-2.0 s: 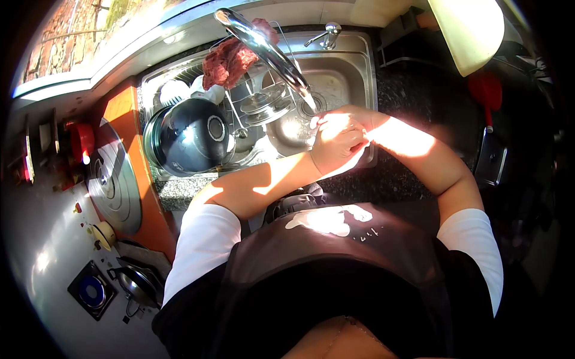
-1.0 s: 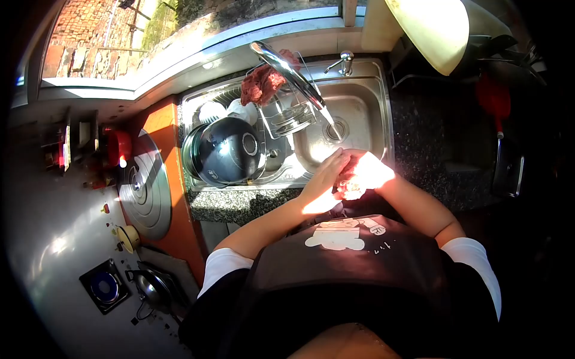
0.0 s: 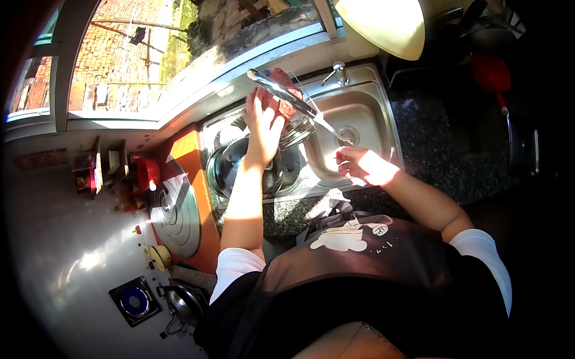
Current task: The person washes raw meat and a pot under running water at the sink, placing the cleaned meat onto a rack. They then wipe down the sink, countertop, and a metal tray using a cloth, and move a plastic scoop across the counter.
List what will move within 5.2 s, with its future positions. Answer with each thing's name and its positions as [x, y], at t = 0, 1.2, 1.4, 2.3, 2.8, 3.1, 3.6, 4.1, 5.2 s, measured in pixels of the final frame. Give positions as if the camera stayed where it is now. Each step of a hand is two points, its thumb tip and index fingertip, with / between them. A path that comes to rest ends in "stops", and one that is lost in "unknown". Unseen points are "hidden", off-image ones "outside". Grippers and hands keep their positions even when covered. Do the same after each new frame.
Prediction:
red cloth: [274, 106] [273, 118] [273, 118] [273, 118] [273, 118] [273, 118] [265, 124] [264, 126] [275, 96]
chrome gooseneck faucet with wire rack: [286, 94] [286, 94] [286, 94] [286, 94] [265, 83] [248, 83] [240, 107] stops
left hand: [278, 115]/[275, 98] [337, 138]/[342, 134] [331, 120]/[332, 116] [331, 160]/[328, 153] [295, 136]/[283, 131] [288, 126]/[279, 116] [287, 149]/[286, 139] [269, 145]/[253, 137] [275, 126]/[269, 113]
right hand: [342, 150]/[338, 155] [342, 124]/[335, 128] [339, 116]/[332, 117] [308, 67]/[310, 70] [257, 76]/[261, 73] [285, 104]/[267, 76] [278, 131]/[261, 123] [270, 126]/[261, 122] [249, 93]/[253, 80]

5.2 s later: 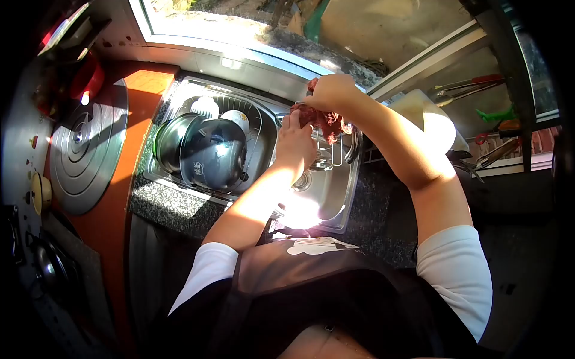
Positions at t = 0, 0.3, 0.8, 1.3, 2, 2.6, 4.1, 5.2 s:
red cloth: [322, 117] [334, 119] [366, 176] [330, 194] [320, 138] [286, 118] [276, 97] [276, 97]
chrome gooseneck faucet with wire rack: [354, 135] [354, 135] [354, 135] [354, 135] [356, 120] [309, 87] [295, 84] [295, 84]
left hand: [309, 140]/[309, 126] [310, 136]/[311, 122] [313, 161]/[318, 147] [331, 206]/[336, 165] [327, 171]/[326, 142] [267, 140]/[267, 115] [270, 255]/[272, 231] [269, 308]/[263, 305]
right hand: [312, 98]/[318, 91] [338, 128]/[358, 113] [408, 170]/[382, 162] [354, 205]/[345, 187] [344, 178]/[363, 147] [274, 174]/[293, 131] [305, 266]/[308, 244] [423, 243]/[428, 239]

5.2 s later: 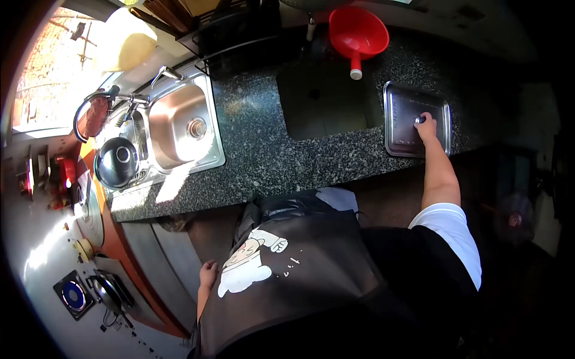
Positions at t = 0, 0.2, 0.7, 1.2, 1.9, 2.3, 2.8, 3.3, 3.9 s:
rectangular metal tray lid with knob: [417, 121] [374, 124] [329, 97] [315, 110] stops
red plastic scoop: [358, 34] [358, 34] [358, 34] [357, 35] [195, 97] [136, 137] [69, 208] [53, 182] [60, 174]
left hand: [218, 264]/[216, 262] [225, 268]/[223, 265] [240, 273]/[237, 271] [247, 274]/[244, 272] [232, 284]/[233, 282] [248, 307]/[252, 306] [192, 283]/[196, 280] [145, 274]/[150, 273] [131, 273]/[136, 274]
right hand: [414, 124]/[420, 115] [376, 126]/[380, 117] [326, 101]/[330, 90] [364, 59]/[344, 57] [208, 177]/[214, 167] [157, 202]/[158, 194] [75, 213]/[77, 211] [54, 183]/[57, 184] [65, 170]/[65, 176]

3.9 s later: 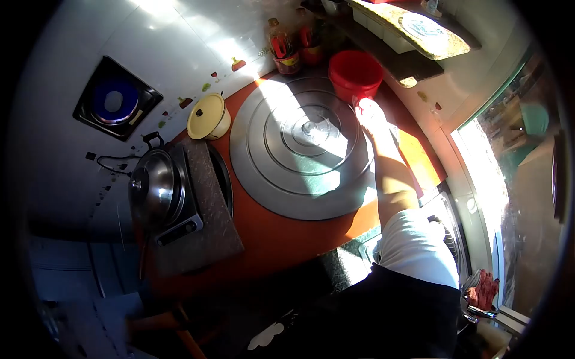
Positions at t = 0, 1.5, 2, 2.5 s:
red plastic scoop: [356, 70] [454, 274] [452, 266] [397, 197]
red plastic scoop: [354, 88] [470, 282] [466, 272] [411, 179]
left hand: [243, 291]/[240, 287] [195, 306]/[192, 293] [214, 310]/[212, 299] [224, 307]/[220, 296]
right hand: [375, 97]/[366, 97] [431, 324]/[442, 322] [439, 317]/[446, 311] [424, 246]/[429, 236]

